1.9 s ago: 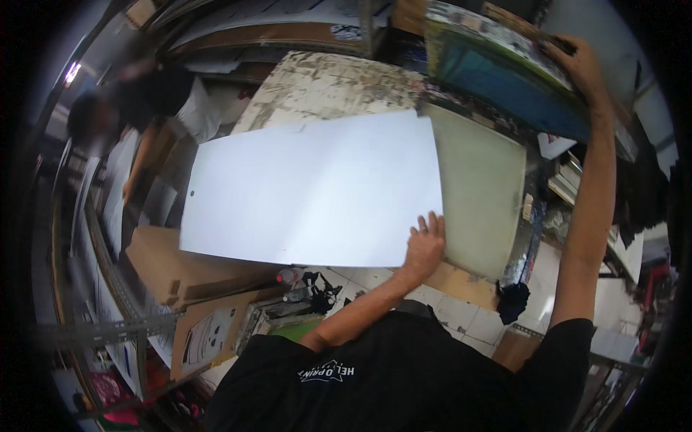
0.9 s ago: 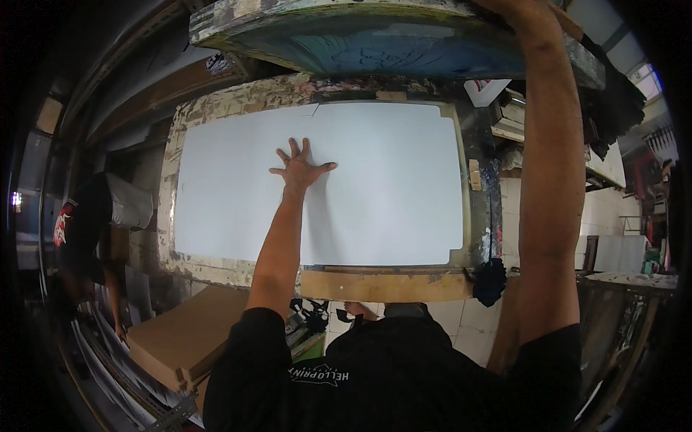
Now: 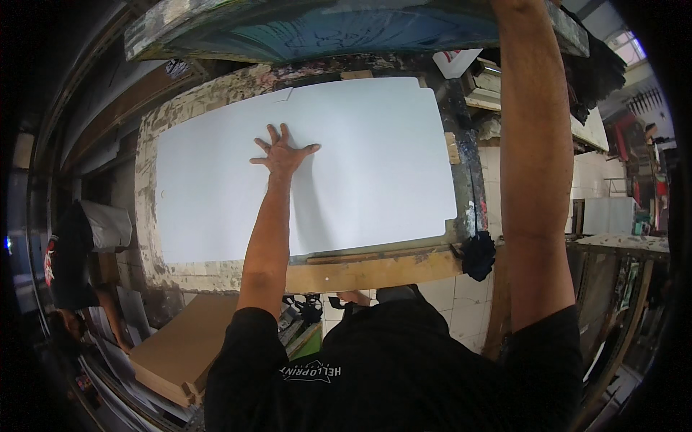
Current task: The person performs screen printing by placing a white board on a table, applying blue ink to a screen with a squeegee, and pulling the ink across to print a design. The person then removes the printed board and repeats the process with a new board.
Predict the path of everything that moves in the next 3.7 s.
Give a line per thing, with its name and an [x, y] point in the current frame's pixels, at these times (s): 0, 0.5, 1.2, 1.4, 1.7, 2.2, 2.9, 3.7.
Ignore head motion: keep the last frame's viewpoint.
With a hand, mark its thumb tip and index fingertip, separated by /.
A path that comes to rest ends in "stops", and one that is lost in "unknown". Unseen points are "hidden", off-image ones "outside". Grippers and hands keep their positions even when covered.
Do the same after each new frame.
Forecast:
screen printing frame with blue mesh: [351, 26] [351, 34] [358, 157] [367, 155] [367, 149] [363, 158] [361, 153] [361, 152]
wooden squeegee: outside [549, 4] [383, 208] [386, 214] [384, 199] [369, 118] [357, 67] [394, 196]
white die-cut cardboard sheet: [305, 171] [299, 172] [238, 186] stops
left hand: [320, 150]/[284, 125] [322, 148]/[286, 124] [306, 250]/[273, 228] [313, 256]/[288, 240] [314, 260]/[292, 244] [313, 263]/[291, 247] [313, 265]/[288, 251] [303, 251]/[270, 238]
right hand: outside outside [376, 207]/[366, 186] [375, 216]/[362, 197] [381, 209]/[367, 182] [365, 127]/[353, 100] [350, 66]/[335, 51] [387, 203]/[365, 180]

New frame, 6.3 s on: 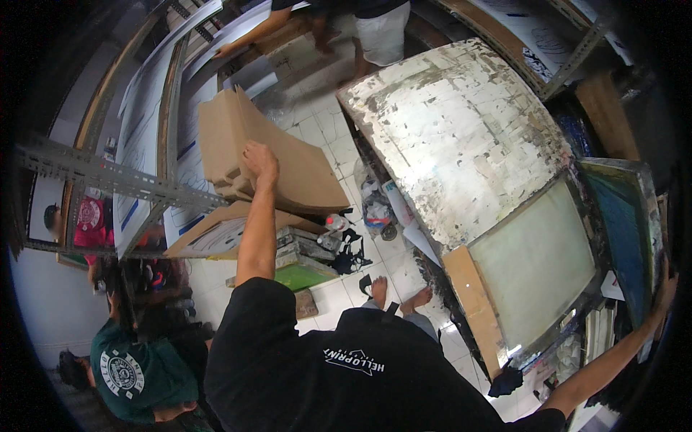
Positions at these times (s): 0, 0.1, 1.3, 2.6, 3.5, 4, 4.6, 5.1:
screen printing frame with blue mesh: hidden hidden [632, 232] [649, 256] [606, 263] [554, 261] [548, 259] [544, 258]
wooden squeegee: hidden hidden [663, 244] [658, 259] [618, 285] [519, 298] [557, 260] [584, 227]
white die-cut cardboard sheet: [276, 153] [273, 151] [455, 196] [512, 222] [488, 165] stops
left hand: [263, 152]/[255, 150] [262, 146]/[254, 146] [494, 325]/[508, 299] [537, 221]/[537, 180] [558, 237]/[555, 191] [466, 261]/[473, 235] [465, 265]/[470, 239] [467, 268]/[470, 238]

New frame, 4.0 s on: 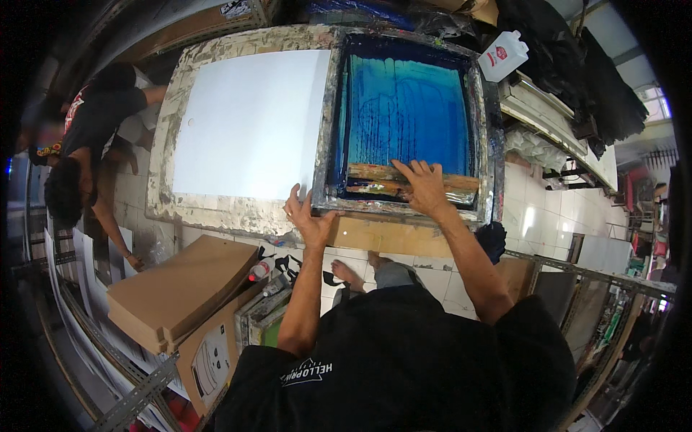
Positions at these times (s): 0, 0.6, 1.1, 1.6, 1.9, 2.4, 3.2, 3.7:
screen printing frame with blue mesh: [409, 121] [401, 126] [398, 129] [403, 126] [405, 125] [421, 107] [425, 20] [422, 22]
wooden squeegee: [413, 184] [414, 115] [412, 60] [411, 54] [416, 99] [441, 155] outside outside
left hand: [334, 211]/[313, 192] [336, 217]/[315, 197] [337, 218]/[311, 198] [334, 220]/[310, 200] [335, 219]/[307, 198] [334, 169]/[284, 146] [158, 315]/[144, 325] [162, 299]/[146, 297]
right hand: [409, 193]/[397, 163] [410, 125]/[403, 96] [405, 66]/[397, 40] [403, 56]/[392, 42] [408, 100]/[396, 85] [430, 172]/[427, 130] outside outside

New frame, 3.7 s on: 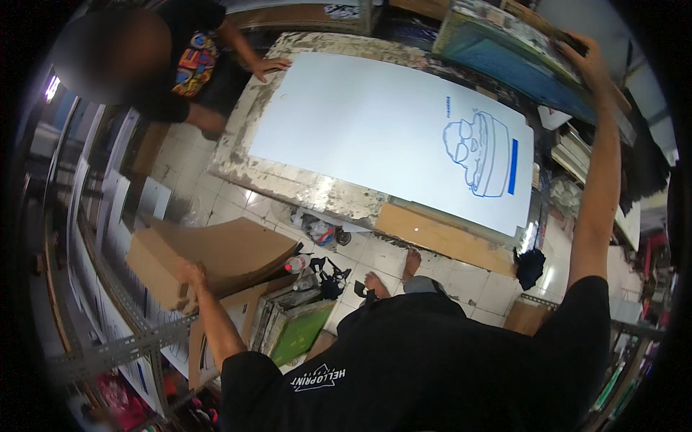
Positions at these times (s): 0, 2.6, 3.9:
screen printing frame with blue mesh: [514, 67] [526, 72] [533, 62]
white die-cut cardboard sheet: [216, 255] [203, 273] [352, 162]
left hand: [195, 256]/[177, 250] [225, 296]/[216, 295] [462, 234]/[468, 207]

